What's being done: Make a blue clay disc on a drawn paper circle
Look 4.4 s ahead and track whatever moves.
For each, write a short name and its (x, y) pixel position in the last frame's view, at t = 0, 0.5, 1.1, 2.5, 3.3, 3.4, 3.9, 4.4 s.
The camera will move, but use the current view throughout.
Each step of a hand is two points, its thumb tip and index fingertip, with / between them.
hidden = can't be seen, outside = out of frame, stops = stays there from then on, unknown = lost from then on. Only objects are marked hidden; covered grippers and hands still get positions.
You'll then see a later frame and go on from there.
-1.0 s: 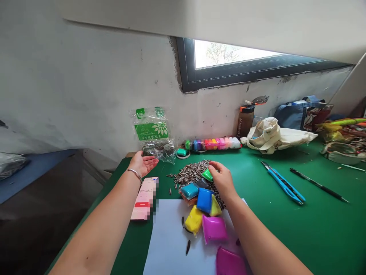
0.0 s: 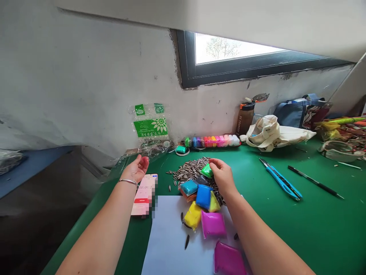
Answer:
clear plastic bag: (133, 159) (129, 170) stops
green clay packet: (208, 171) (208, 172) (215, 164) stops
yellow clay packet: (193, 216) (197, 213) (189, 215) (173, 200) (174, 204) (174, 206) (176, 212) (178, 224)
magenta clay packet: (213, 224) (215, 224) (214, 223) (196, 191) (198, 188) (199, 182) (197, 172) (197, 172)
magenta clay packet: (230, 258) (230, 258) (232, 257) (193, 204) (191, 200) (191, 192) (189, 186) (189, 186)
blue clay packet: (204, 196) (204, 197) (198, 173) (198, 173) (198, 173) (198, 170) (199, 163) (199, 163)
teal clay packet: (189, 187) (191, 188) (177, 184) stops
orange clay packet: (188, 197) (188, 197) (188, 197) (173, 185) stops
lime clay packet: (214, 202) (214, 202) (212, 204) (206, 183) (208, 180) stops
white paper sheet: (189, 244) (189, 244) (189, 244) (189, 244) (208, 272) (206, 267) (211, 268) (214, 267)
stack of white paper: (189, 248) (189, 248) (189, 248) (189, 248) (208, 274) (206, 270) (211, 272) (214, 270)
left hand: (140, 154)/(144, 155) (205, 229)/(201, 187) outside/(240, 253) (185, 225)/(184, 201) (185, 223)/(180, 200) (187, 229)/(182, 204) (181, 233)/(175, 208) (181, 231)/(176, 209)
right hand: (210, 163)/(208, 161) (208, 160)/(206, 158) (249, 130)/(235, 134) (208, 203)/(203, 206) (198, 245)/(191, 237) (199, 226)/(192, 220) (193, 215)/(189, 208) (212, 213)/(204, 195)

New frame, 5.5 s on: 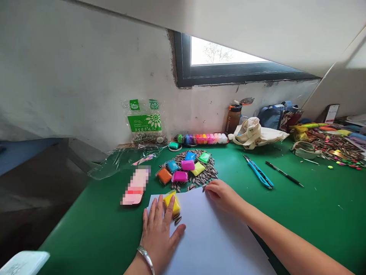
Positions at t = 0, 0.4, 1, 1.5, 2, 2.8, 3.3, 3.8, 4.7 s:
yellow clay packet: (172, 203) (171, 204) (174, 192) (174, 192) (174, 192) (174, 192) (174, 192) (167, 181) (158, 174)
white paper sheet: (205, 240) (200, 236) (201, 242) (199, 231) (196, 223) (198, 222) (195, 214) (196, 210) (198, 217)
stack of white paper: (205, 244) (200, 240) (201, 246) (199, 237) (198, 230) (200, 229) (197, 222) (195, 217) (193, 221)
left hand: (178, 222)/(172, 200) (175, 224)/(168, 201) outside/(173, 245) outside/(172, 234) (176, 263)/(172, 228) (177, 262)/(174, 226) (181, 252)/(175, 222) (180, 254)/(175, 223) (181, 258)/(178, 227)

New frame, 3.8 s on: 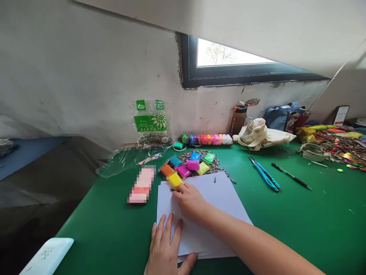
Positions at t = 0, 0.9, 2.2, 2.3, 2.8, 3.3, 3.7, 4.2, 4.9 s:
yellow clay packet: (174, 180) (169, 171) stops
white paper sheet: (203, 210) (205, 217) (201, 210) (201, 209) (198, 219) (199, 230) (207, 212) (203, 206) (205, 208)
left hand: (187, 252)/(182, 222) (189, 256)/(185, 226) (180, 187)/(182, 185) (175, 187)/(177, 185) (159, 192)/(161, 186) (172, 218)/(174, 214) (175, 220)/(174, 236) (178, 221)/(181, 205) (211, 245)/(213, 218)
right hand: (180, 203)/(176, 199) (216, 183)/(209, 182) (207, 241)/(200, 249) (208, 240)/(199, 245) (222, 254)/(207, 251) (235, 237)/(228, 240) (240, 228)/(235, 222) (235, 226)/(231, 211) (236, 227)/(229, 217)

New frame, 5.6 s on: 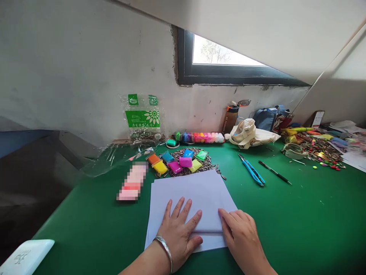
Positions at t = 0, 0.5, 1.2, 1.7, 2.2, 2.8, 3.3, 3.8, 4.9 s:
blue utility knife: (252, 170) (252, 170) (252, 170) (252, 170) (252, 170) (252, 170) (252, 170) (252, 170) (248, 164)
left hand: (199, 238)/(203, 212) (197, 228)/(202, 210) (197, 221)/(201, 204) (194, 228)/(202, 207) (180, 217)/(185, 199) (171, 218)/(177, 201) (172, 217)/(176, 199) (173, 219)/(176, 200) (198, 231)/(201, 209)
right hand: (226, 220)/(218, 212) (225, 220)/(218, 210) (226, 218)/(218, 210) (180, 236)/(180, 202) (203, 229)/(202, 202) (170, 215)/(174, 191) (204, 205)/(206, 185) (211, 258)/(201, 221) (246, 168)/(251, 162)

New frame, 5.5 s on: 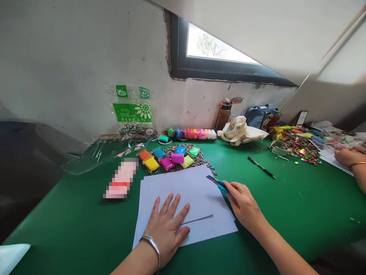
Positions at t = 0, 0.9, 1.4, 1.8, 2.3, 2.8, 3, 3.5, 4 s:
blue utility knife: (224, 187) (232, 202) (222, 197) (231, 204) (232, 217) (232, 221) (230, 222) (226, 225) (215, 227)
black pen: (261, 168) (246, 168) (227, 181) stops
right hand: (230, 194)/(224, 181) (249, 172)/(246, 170) (224, 192)/(224, 185) (237, 211)/(230, 198) (239, 222)/(229, 209) (240, 227)/(230, 214) (238, 229)/(228, 216) (233, 232)/(224, 217) (224, 234)/(216, 220)

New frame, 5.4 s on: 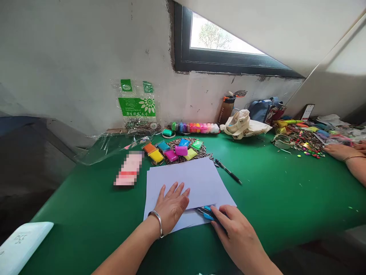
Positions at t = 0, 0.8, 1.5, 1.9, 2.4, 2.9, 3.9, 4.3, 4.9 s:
blue utility knife: (210, 214) (193, 218) (185, 218) (183, 217) (183, 215) (174, 214) (233, 197) (233, 180) (242, 188)
left hand: (188, 199)/(192, 190) (186, 194)/(190, 191) (178, 188)/(189, 191) (178, 188)/(188, 191) (177, 186)/(189, 192) (177, 183)/(189, 193) (188, 210)/(189, 194) (185, 209)/(189, 197) (172, 200)/(180, 199)
right hand: (216, 220)/(210, 208) (201, 223)/(193, 212) (195, 223)/(187, 211) (192, 223)/(184, 211) (192, 220)/(185, 209) (186, 220)/(178, 211) (239, 204)/(234, 191) (234, 184)/(233, 177) (195, 178)/(193, 169)

